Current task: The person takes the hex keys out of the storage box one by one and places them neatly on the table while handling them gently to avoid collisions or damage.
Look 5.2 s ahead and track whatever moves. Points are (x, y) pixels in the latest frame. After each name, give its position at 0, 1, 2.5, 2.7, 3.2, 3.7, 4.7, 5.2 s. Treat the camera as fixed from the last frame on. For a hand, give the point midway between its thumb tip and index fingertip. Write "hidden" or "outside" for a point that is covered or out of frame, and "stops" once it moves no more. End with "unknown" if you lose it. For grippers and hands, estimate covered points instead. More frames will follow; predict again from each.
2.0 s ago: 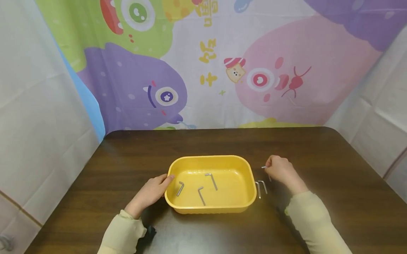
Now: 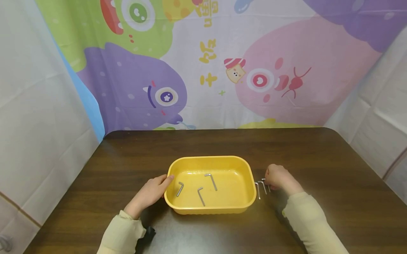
right hand: (263, 179) (263, 178) (245, 160) (238, 162) (216, 173) (200, 185) (198, 193) (201, 195)

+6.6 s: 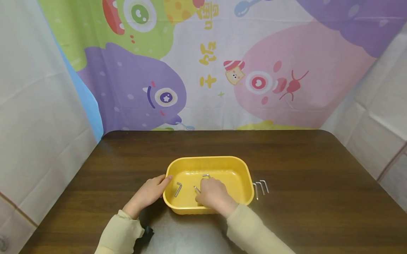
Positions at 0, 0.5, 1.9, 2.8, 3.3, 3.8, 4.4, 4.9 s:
medium silver hex key: (198, 190) (202, 184) (251, 161) (270, 176) (271, 181) stops
right hand: (201, 192) (204, 187) (249, 164) (268, 175) (269, 181) (268, 184) stops

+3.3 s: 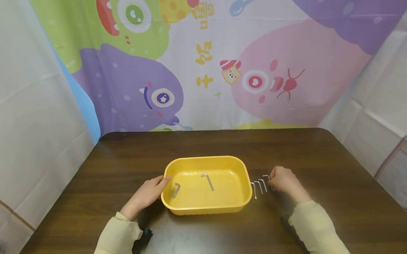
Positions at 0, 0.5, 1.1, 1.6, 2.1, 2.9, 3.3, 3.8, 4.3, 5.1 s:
right hand: (267, 180) (266, 183) (266, 185) (266, 185) (263, 176) (245, 159) (234, 155) (221, 158) (218, 164) (210, 167)

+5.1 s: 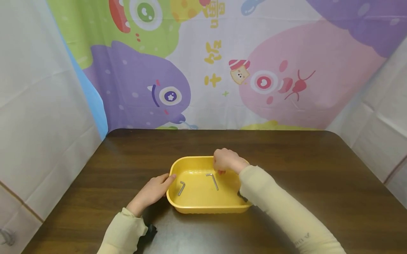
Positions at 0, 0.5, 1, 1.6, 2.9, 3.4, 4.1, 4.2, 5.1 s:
long silver hex key: (214, 181) (214, 181) (213, 181) (211, 179) (219, 164) (228, 156) (247, 157) (248, 157) (269, 168)
right hand: (216, 167) (211, 175) (210, 174) (210, 175) (214, 160) (223, 152) (242, 154) (244, 154) (263, 162)

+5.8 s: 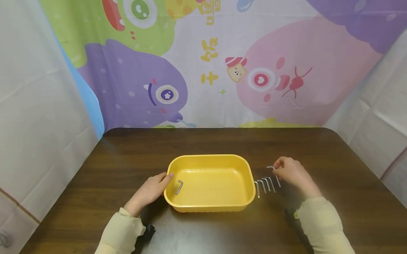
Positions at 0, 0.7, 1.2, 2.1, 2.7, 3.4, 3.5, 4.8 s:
right hand: (268, 168) (272, 174) (271, 176) (271, 175) (271, 177) (271, 177) (271, 177) (262, 151)

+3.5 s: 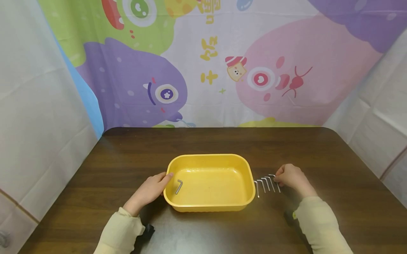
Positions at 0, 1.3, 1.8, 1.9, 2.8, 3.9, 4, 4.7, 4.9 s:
right hand: (271, 177) (262, 151) (243, 145) (239, 145) (208, 157) (187, 173) (187, 174) (184, 179) (183, 178)

